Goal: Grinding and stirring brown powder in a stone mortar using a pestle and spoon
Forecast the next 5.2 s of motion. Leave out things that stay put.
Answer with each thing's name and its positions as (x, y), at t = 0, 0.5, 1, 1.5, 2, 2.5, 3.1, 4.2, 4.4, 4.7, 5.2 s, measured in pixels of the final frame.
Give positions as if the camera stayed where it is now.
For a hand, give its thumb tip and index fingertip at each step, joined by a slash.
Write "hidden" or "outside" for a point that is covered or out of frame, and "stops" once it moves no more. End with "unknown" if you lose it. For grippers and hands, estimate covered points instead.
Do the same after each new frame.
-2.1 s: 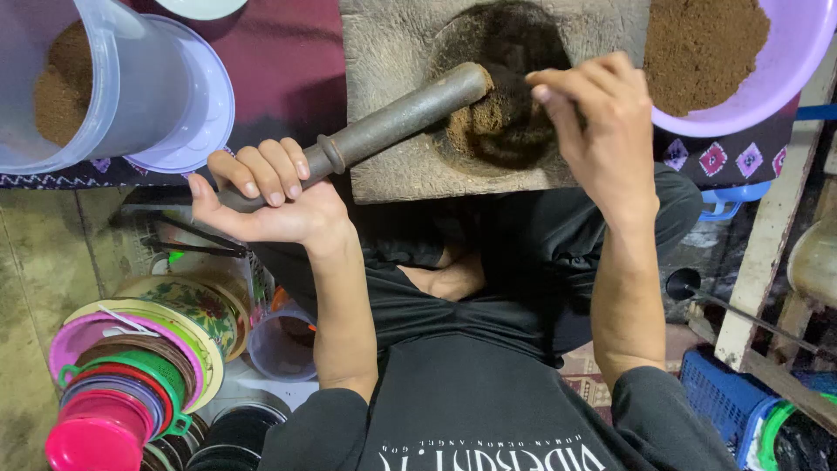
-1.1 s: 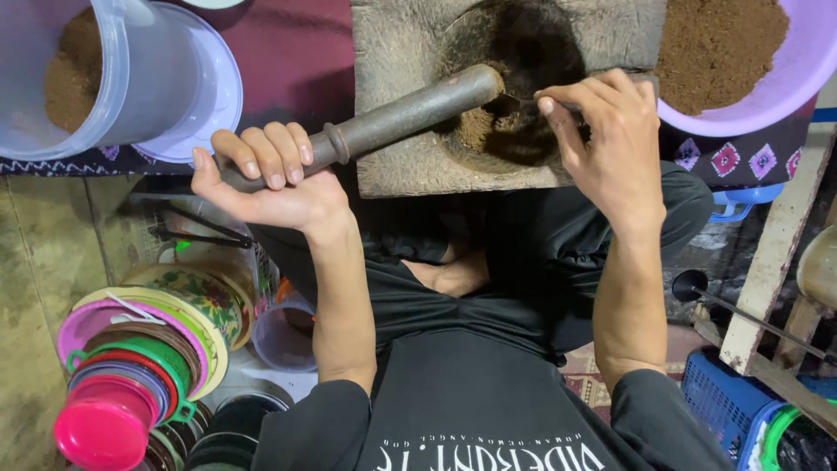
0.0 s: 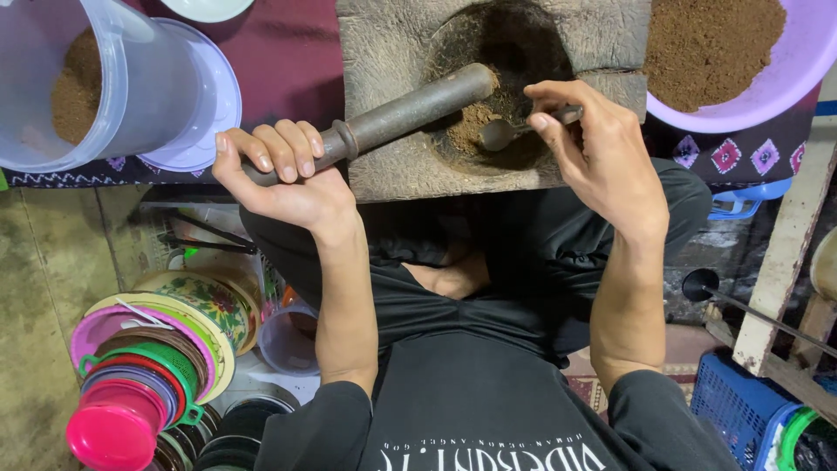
dark metal pestle: (369, 128) (356, 140) (370, 131) (359, 132) (353, 134) (358, 139) (352, 147) (363, 181) (360, 177) (363, 178) (374, 146)
metal spoon: (538, 123) (576, 95) (605, 91) (555, 114) (531, 105) (538, 102) (572, 125) (559, 177) (560, 163) (543, 157) (569, 114)
left hand: (225, 143)/(265, 168) (173, 138)/(240, 170) (193, 143)/(259, 163) (196, 135)/(254, 157) (205, 123)/(261, 174) (209, 135)/(257, 174) (208, 138)/(257, 179) (210, 174)/(263, 204) (208, 171)/(260, 203) (209, 168)/(269, 207) (222, 146)/(274, 189)
right hand: (534, 117)/(532, 92) (630, 69)/(604, 60) (672, 90)/(640, 77) (600, 122)/(581, 120) (554, 94)/(538, 96) (562, 81)/(550, 83) (629, 111)/(600, 110) (597, 169)/(575, 162) (601, 156)/(581, 146) (577, 147)/(559, 135) (606, 98)/(576, 97)

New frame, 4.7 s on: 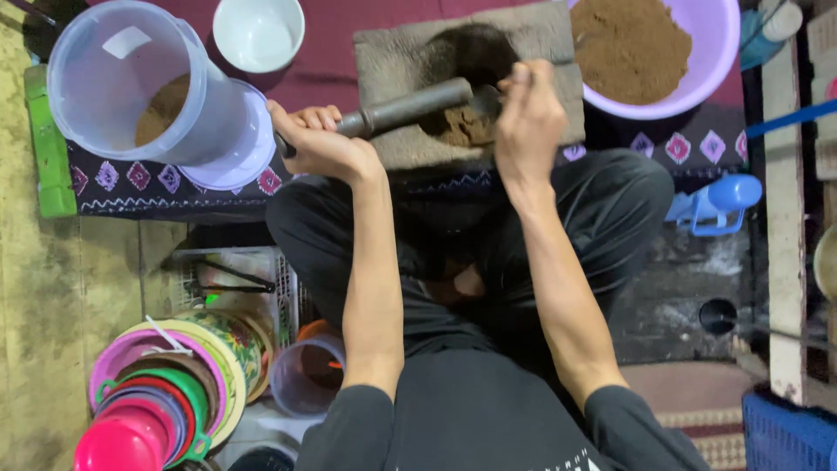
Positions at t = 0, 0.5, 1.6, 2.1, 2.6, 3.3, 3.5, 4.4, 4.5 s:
dark metal pestle: (375, 119) (383, 101) stops
metal spoon: (504, 92) (516, 60) (504, 39) (511, 38) (498, 39) (507, 51) (508, 49) (521, 62) (520, 60)
left hand: (269, 105)/(307, 141) (279, 92)/(311, 128) (271, 93)/(308, 122) (272, 87)/(306, 120) stops
right hand: (523, 72)/(513, 78) (536, 40)/(521, 53) (528, 14)/(514, 36) (534, 19)/(520, 37) (515, 31)/(502, 41) (528, 46)/(518, 50) (541, 52)/(534, 66) (546, 54)/(530, 67) (548, 46)/(529, 60)

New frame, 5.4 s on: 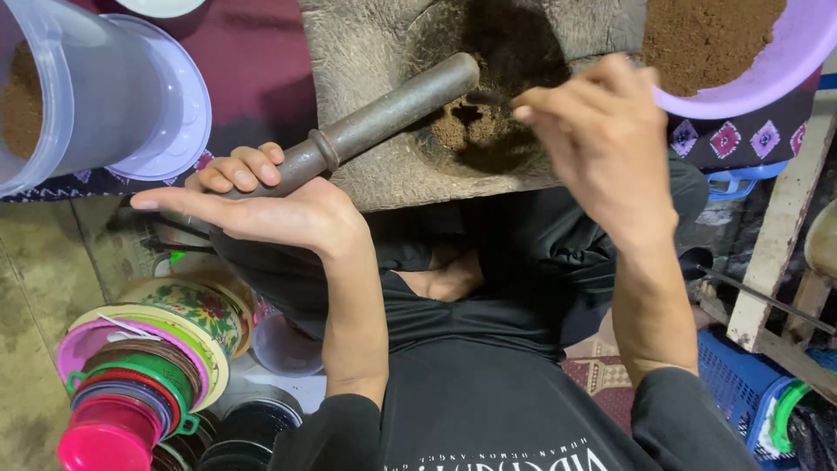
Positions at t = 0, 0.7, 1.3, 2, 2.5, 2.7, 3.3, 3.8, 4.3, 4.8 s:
dark metal pestle: (335, 143) (339, 145) (339, 148) (349, 145) (350, 159) (352, 161) (333, 152) (348, 119) (346, 127) (338, 108)
metal spoon: (519, 106) (512, 104) (532, 106) (550, 72) (547, 99) (553, 100) (530, 104) (544, 79) (544, 91) (533, 74)
left hand: (139, 208)/(232, 207) (146, 221)/(231, 205) (138, 221)/(226, 203) (158, 227)/(241, 221) (155, 241)/(238, 224) (152, 237)/(237, 221) (126, 194)/(222, 190) (135, 159)/(224, 165) (139, 167)/(223, 164) (125, 155)/(221, 162)
right hand: (519, 108)/(521, 102) (505, 108)/(504, 101) (546, 105)/(547, 91) (547, 54)/(537, 55) (539, 90)/(545, 91) (549, 82)/(559, 81) (540, 82)/(557, 98) (551, 67)/(555, 77) (558, 71)/(558, 82) (545, 75)/(545, 69)

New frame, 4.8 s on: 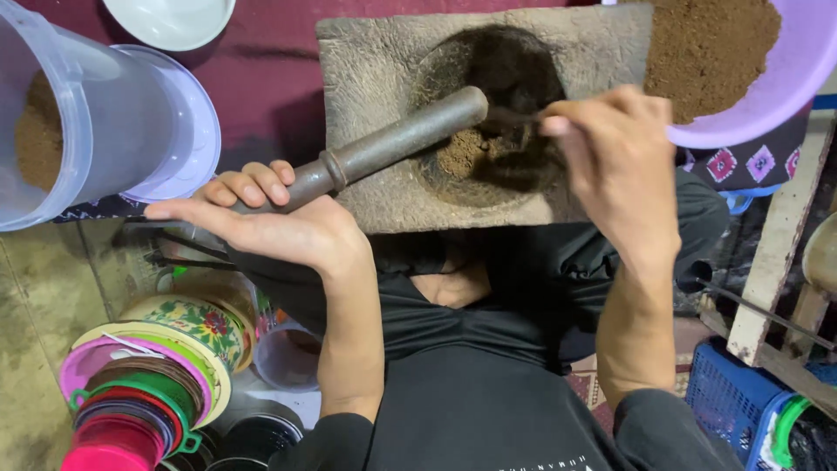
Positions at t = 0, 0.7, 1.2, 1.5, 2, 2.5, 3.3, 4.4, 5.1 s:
dark metal pestle: (351, 160) (343, 154) (343, 158) (343, 160) (341, 163) (345, 164) (386, 192) (479, 205) (495, 189)
metal spoon: (536, 122) (562, 106) (548, 110) (542, 109) (524, 104) (543, 123) (535, 148) (600, 106) (613, 191)
left hand: (150, 216)/(238, 214) (153, 212)/(232, 207) (148, 216)/(230, 210) (146, 219)/(230, 211) (147, 223)/(230, 213) (148, 222)/(231, 217) (175, 304)/(282, 259) (527, 166)/(494, 213) (524, 141)/(496, 198)
right hand: (547, 124)/(548, 117) (589, 99)/(591, 99) (561, 88)/(581, 100) (553, 79)/(566, 91) (535, 77)/(553, 85) (560, 97)/(568, 106) (533, 147)/(534, 135) (645, 109)/(620, 99) (644, 209)/(635, 197)

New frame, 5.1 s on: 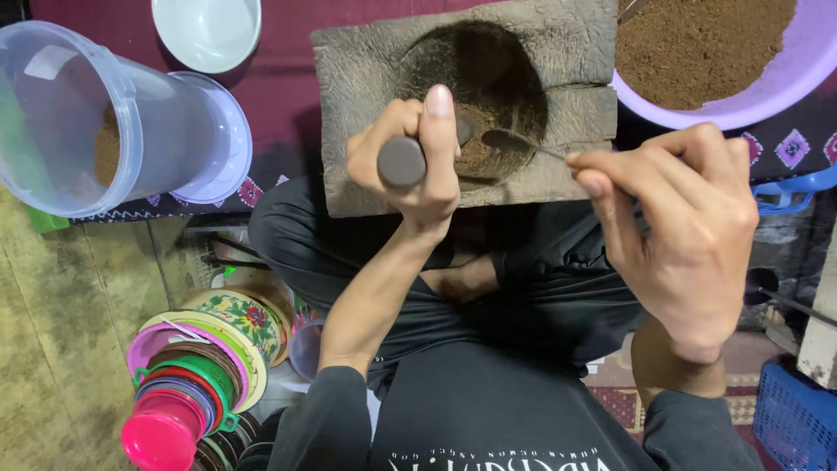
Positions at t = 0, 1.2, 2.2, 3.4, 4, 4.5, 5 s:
dark metal pestle: (425, 147) (383, 177) (413, 166) (368, 166) (383, 175) (408, 145) (389, 190)
metal spoon: (552, 153) (521, 132) (553, 58) (514, 77) (500, 107) (542, 91) (503, 84)
left hand: (438, 100)/(433, 158) (331, 216)/(346, 240) (398, 146)/(409, 192) (288, 192)/(313, 221) (360, 205)/(335, 223) (381, 103)/(394, 161) (369, 209)/(346, 230)
right hand: (579, 166)/(576, 159) (528, 134)/(529, 117) (565, 36)/(571, 53) (521, 68)/(531, 70) (493, 110)/(497, 99) (548, 87)/(561, 90) (516, 62)/(519, 77)

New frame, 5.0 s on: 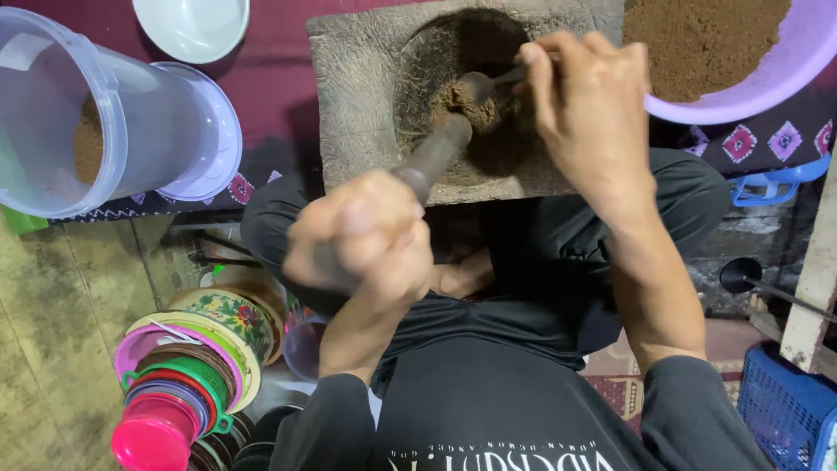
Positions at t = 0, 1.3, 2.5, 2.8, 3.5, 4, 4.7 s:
dark metal pestle: (404, 187) (395, 174) (421, 144) (379, 203) (382, 193) (412, 139) (431, 160)
metal spoon: (510, 75) (506, 98) (517, 70) (514, 123) (509, 114) (529, 154) (543, 59)
left hand: (383, 207)/(359, 230) (309, 207)/(341, 240) (367, 131)/(390, 176) (295, 255)/(321, 272) (322, 229)/(341, 268) (351, 110)/(376, 161) (394, 140)/(413, 182)
right hand: (524, 51)/(526, 67) (509, 73)/(521, 91) (522, 85)/(528, 69) (530, 109)/(527, 103) (511, 103)/(513, 98) (534, 151)/(547, 138) (554, 53)/(558, 49)

